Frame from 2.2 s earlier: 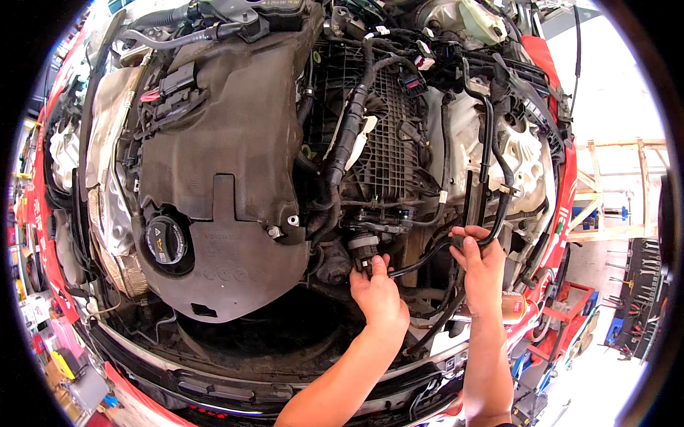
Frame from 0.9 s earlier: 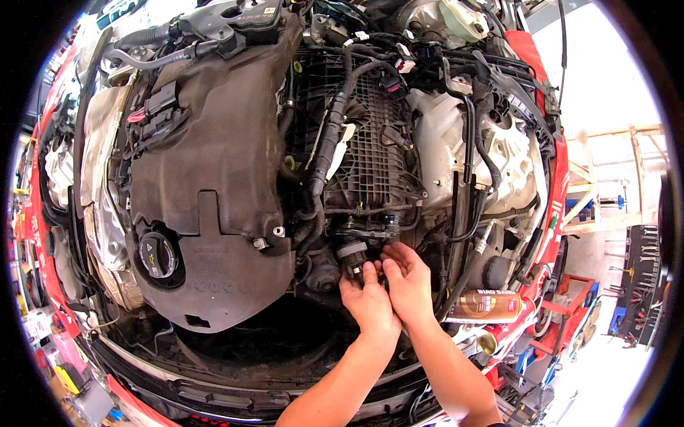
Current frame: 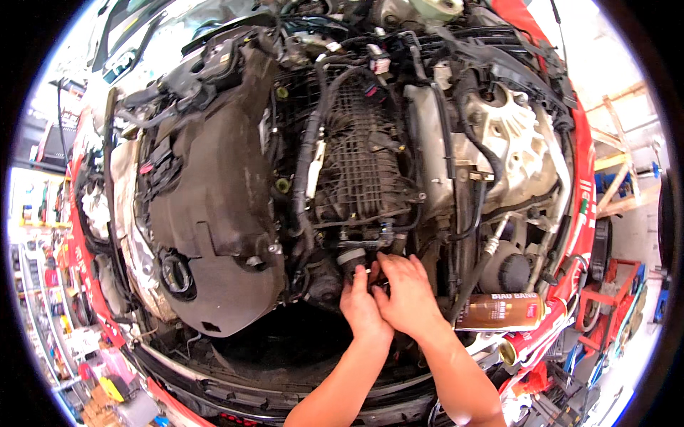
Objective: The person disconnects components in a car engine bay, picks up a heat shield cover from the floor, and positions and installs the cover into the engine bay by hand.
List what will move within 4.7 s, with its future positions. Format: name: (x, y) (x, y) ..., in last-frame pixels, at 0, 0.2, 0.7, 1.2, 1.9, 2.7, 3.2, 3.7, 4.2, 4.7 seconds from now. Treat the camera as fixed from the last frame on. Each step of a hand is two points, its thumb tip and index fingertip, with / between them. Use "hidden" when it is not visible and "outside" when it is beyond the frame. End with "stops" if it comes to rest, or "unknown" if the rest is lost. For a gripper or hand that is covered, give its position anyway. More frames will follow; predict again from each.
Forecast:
left hand: (357, 267)/(365, 264) (352, 264)/(364, 260) (359, 263)/(367, 262) (354, 263)/(367, 262) (350, 264)/(362, 257) (351, 263)/(362, 260) (352, 262)/(362, 258) (353, 262)/(362, 257) (344, 261)/(361, 252) (343, 258)/(364, 247)
right hand: (377, 289)/(383, 255) (376, 292)/(378, 255) (376, 287)/(373, 255) (372, 289)/(370, 256) (372, 287)/(368, 256) (372, 287)/(368, 255) (372, 287)/(369, 254) (373, 287)/(370, 254) (367, 283)/(363, 255) (367, 282)/(364, 256)

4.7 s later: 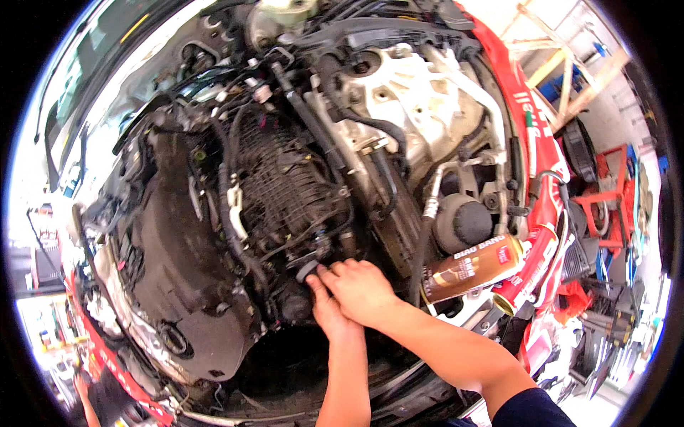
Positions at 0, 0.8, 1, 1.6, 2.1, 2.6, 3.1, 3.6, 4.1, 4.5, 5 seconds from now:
black valve with attached hoses: (310, 266) (346, 377) outside hidden outside (616, 378) (631, 235) (552, 54) (450, 22) (442, 27) (457, 27)
left hand: (307, 275)/(324, 257) (340, 322)/(363, 309) (354, 375)/(385, 365) outside (521, 413)/(513, 413) (567, 274)/(560, 269) (505, 92)/(494, 67) (508, 108)/(493, 88) (450, 27)/(430, 31) (445, 34)/(425, 37) (493, 124)/(488, 138)
right hand: (336, 289)/(324, 266) (372, 350)/(366, 334) outside outside (554, 417)/(555, 410) (594, 369)/(597, 361) (610, 249)/(609, 245) (540, 69)/(540, 69) (453, 46)/(450, 46) (448, 46)/(447, 45) (466, 65)/(463, 67)

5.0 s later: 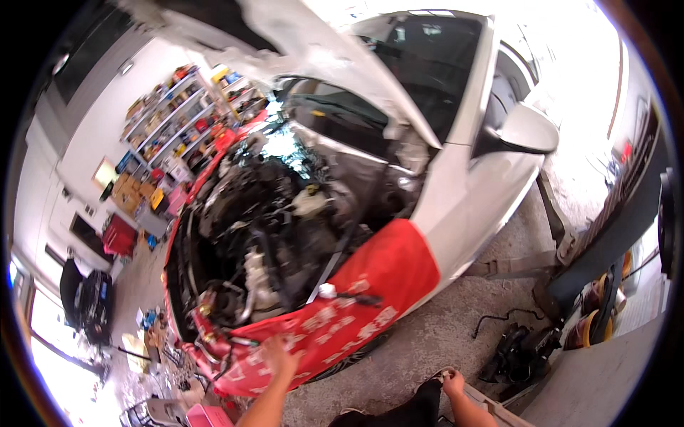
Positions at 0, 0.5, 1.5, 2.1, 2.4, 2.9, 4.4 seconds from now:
wiring harness with plug connectors: hidden hidden (262, 208) (241, 179) (208, 182) (231, 187) (203, 188)
left hand: (304, 355)/(279, 336) (300, 355)/(288, 334) (304, 219)/(282, 215) (235, 172)/(237, 179) (183, 175)/(193, 178) (220, 191)/(216, 195) (213, 188)/(209, 199)
right hand: (448, 376)/(449, 373) (384, 353)/(383, 344) (330, 236)/(332, 234) (334, 242)/(335, 243) (339, 245)/(339, 244) (342, 244)/(343, 241) (349, 243)/(351, 238)

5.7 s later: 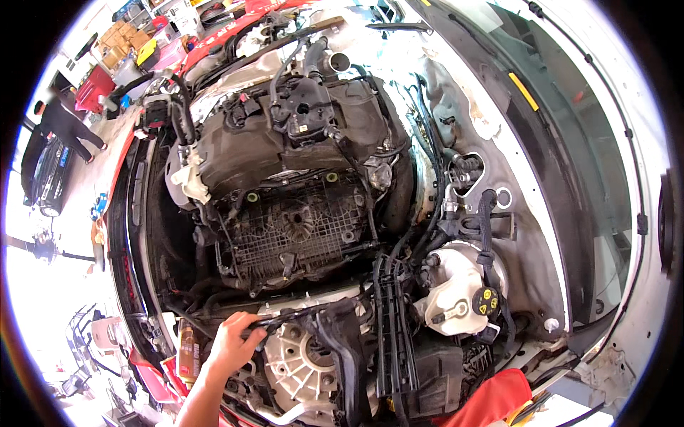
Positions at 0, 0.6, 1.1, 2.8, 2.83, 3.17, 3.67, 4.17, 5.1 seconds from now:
thin black rigid pipe: (299, 313) (296, 293) (284, 292) (284, 292) (284, 292) (284, 292) (284, 292) (284, 292) hidden
black plastic cable duct with bracket: (395, 336) (395, 336) (391, 331) (507, 237) (522, 235) (528, 236) (509, 240) (499, 256) hidden
black cable with white connector: hidden hidden hidden (533, 378) (543, 376) (562, 393) (560, 379) (555, 409) hidden
left hand: (263, 333)/(257, 321) (256, 305)/(249, 292) (416, 401)/(415, 352) (519, 205)/(540, 205) (537, 212)/(554, 213) (570, 241)/(581, 253) (576, 283)/(568, 272) (573, 310)/(549, 289) outside
right hand: outside outside/(482, 426) outside (517, 407)/(544, 392) (525, 406)/(550, 391) (548, 406)/(570, 392) (551, 414)/(565, 402) (548, 416)/(555, 407) outside

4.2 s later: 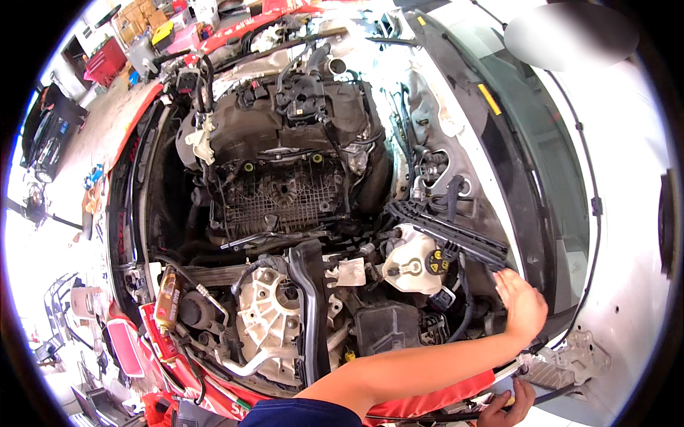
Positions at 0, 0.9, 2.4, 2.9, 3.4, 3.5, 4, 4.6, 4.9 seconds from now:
black and silver heat shield cover: hidden (113, 355) (113, 355) (113, 355) (111, 357) (114, 358) (115, 376) (112, 396) (85, 364)
left hand: (531, 290)/(505, 269) outside (159, 422)/(163, 424) (142, 423)/(145, 423) (119, 383)/(125, 376) (116, 379)/(120, 370) (107, 380)/(109, 381) (99, 394)/(100, 395) (80, 387)/(80, 387)
right hand: (511, 389)/(518, 382) (394, 400)/(408, 381) (112, 354)/(112, 346) (113, 334)/(118, 332) (105, 350)/(106, 350) (103, 352)/(104, 352) (104, 361)/(105, 363) (117, 385)/(118, 391) (97, 384)/(103, 391)

